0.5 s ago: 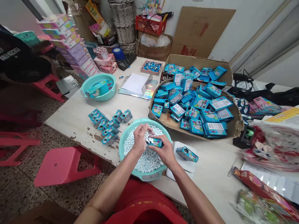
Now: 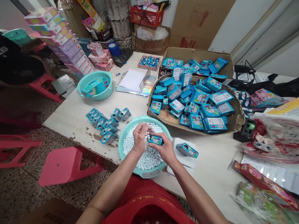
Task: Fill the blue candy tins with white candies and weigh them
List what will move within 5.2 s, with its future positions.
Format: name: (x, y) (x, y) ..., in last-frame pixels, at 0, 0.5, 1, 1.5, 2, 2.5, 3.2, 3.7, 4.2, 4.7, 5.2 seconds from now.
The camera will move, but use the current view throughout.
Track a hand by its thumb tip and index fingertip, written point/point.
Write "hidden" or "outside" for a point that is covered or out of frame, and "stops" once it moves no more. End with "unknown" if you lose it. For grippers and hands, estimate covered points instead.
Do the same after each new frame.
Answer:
blue candy tin: (156, 140) (154, 141) (163, 141) (159, 143) (154, 145) (152, 145) (155, 145) (152, 141) (176, 173) (206, 173) (215, 173)
left hand: (148, 124)/(150, 129) (145, 124)/(150, 130) (153, 140)/(151, 137) (148, 132)/(146, 134) (141, 126)/(141, 131) (141, 125)/(140, 130) (144, 125)/(145, 131) (146, 121)/(144, 128) (152, 139)/(151, 141) (184, 151)/(191, 140) (188, 153)/(192, 144)
right hand: (148, 142)/(151, 135) (149, 143)/(153, 135) (158, 145)/(163, 136) (153, 147)/(158, 139) (144, 149)/(149, 140) (143, 148)/(148, 140) (146, 149)/(151, 139) (149, 146)/(153, 137) (182, 182)/(184, 167) (210, 175)/(215, 170) (219, 172)/(224, 170)

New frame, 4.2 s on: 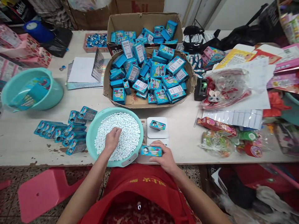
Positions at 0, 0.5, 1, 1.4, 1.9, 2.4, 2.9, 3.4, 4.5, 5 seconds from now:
blue candy tin: (151, 151) (178, 138) (185, 135) (185, 135) (186, 136) (186, 136) (186, 136) (186, 136) (187, 134) (162, 129)
blue candy tin: (157, 125) (159, 126) (160, 125) (159, 130) (141, 134) (143, 137) (159, 127) (159, 126) (159, 125) (113, 119)
left hand: (122, 130)/(122, 132) (154, 129)/(157, 117) (158, 129)/(160, 120) (160, 136)/(158, 128) (122, 119)/(129, 125) (122, 120)/(124, 123) (117, 125)/(118, 128) (115, 130)/(116, 130) (152, 127)/(153, 126) unknown
right hand: (148, 160)/(150, 145) (176, 140)/(180, 134) (183, 135)/(188, 131) (173, 139)/(184, 129) (140, 141)/(144, 134) (144, 143)/(147, 134) (158, 130)/(161, 125) (177, 145)/(178, 141) (186, 135)/(192, 133) (160, 131)/(168, 123)

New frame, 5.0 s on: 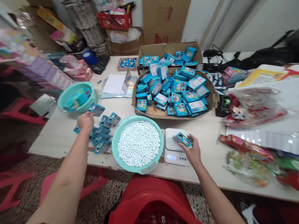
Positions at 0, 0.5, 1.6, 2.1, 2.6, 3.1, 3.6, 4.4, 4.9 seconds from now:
blue candy tin: (183, 141) (182, 139) (85, 106) (90, 117) stops
blue candy tin: (136, 125) (99, 115) (97, 118) stops
blue candy tin: (171, 110) (171, 110) (171, 109) (160, 104) (168, 125) (198, 151) (209, 156) (149, 144) (146, 141)
right hand: (181, 142)/(189, 136) (206, 168)/(208, 167) (162, 102)/(165, 98) (155, 105)/(158, 101) (168, 120)/(168, 119) (197, 149)/(206, 148) (202, 155)/(210, 156) (141, 147)/(143, 140) (140, 145)/(142, 138)

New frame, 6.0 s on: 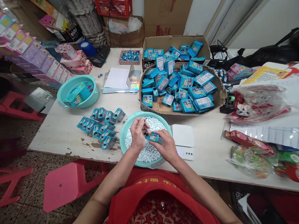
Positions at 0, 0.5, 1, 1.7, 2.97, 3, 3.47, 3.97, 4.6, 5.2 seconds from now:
blue candy tin: (154, 138) (157, 138) (165, 142) (156, 138) (156, 136) (156, 136) (171, 136) (187, 131) stops
blue candy tin: hidden hidden hidden hidden hidden hidden hidden (154, 93) (167, 125) (162, 153)
left hand: (144, 118)/(146, 120) (138, 121)/(139, 123) (150, 127)/(147, 130) (144, 119)/(142, 125) (147, 115)/(146, 120) (147, 115)/(146, 120) (145, 119)/(143, 121) (159, 98)/(151, 93) (161, 120)/(158, 117) (154, 133)/(153, 133)
right hand: (150, 139)/(151, 132) (155, 141)/(158, 134) (163, 146)/(166, 140) (152, 144)/(154, 136) (155, 140)/(156, 131) (155, 140)/(156, 132) (174, 139)/(175, 131) (191, 133)/(197, 127) (162, 133)/(170, 116) (160, 152)/(161, 146)

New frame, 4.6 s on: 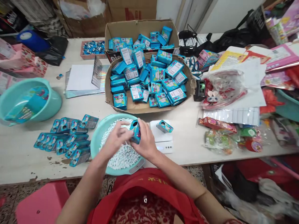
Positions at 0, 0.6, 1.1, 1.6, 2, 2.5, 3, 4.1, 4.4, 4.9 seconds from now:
blue candy tin: (135, 131) (133, 163) (126, 153) (123, 152) (124, 148) (121, 150) (126, 148) (134, 146) (127, 147) (123, 147)
left hand: (126, 128)/(125, 123) (130, 137)/(130, 137) (109, 138)/(111, 140) (106, 135)/(109, 137) (105, 134)/(108, 137) (104, 135)/(108, 135) (112, 134)/(114, 135) (124, 133)/(122, 137) (110, 131)/(112, 133) (105, 128)/(108, 133)
right hand: (131, 141)/(137, 120) (129, 163)/(132, 154) (122, 157)/(125, 149) (120, 155)/(122, 146) (120, 153)/(122, 144) (116, 154)/(121, 145) (121, 151)/(124, 142) (131, 149)/(136, 140) (123, 150)/(126, 142) (118, 150)/(121, 142)

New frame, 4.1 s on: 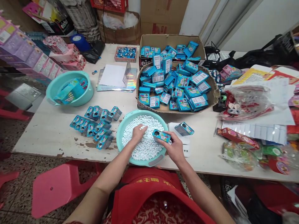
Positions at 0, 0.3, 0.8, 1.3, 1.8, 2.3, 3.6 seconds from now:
blue candy tin: (161, 136) (154, 137) (152, 136) (151, 134) (153, 135) (163, 139) (214, 153)
left hand: (148, 125)/(145, 129) (146, 118)/(145, 121) (144, 114)/(142, 120) (147, 115)/(144, 118) (143, 110)/(143, 118) (142, 114)/(143, 121) (187, 104)/(185, 113)
right hand: (159, 139)/(162, 132) (151, 138)/(153, 132) (148, 137)/(150, 131) (149, 137)/(150, 131) (150, 138)/(154, 132) (161, 143)/(163, 135) (214, 153)/(217, 151)

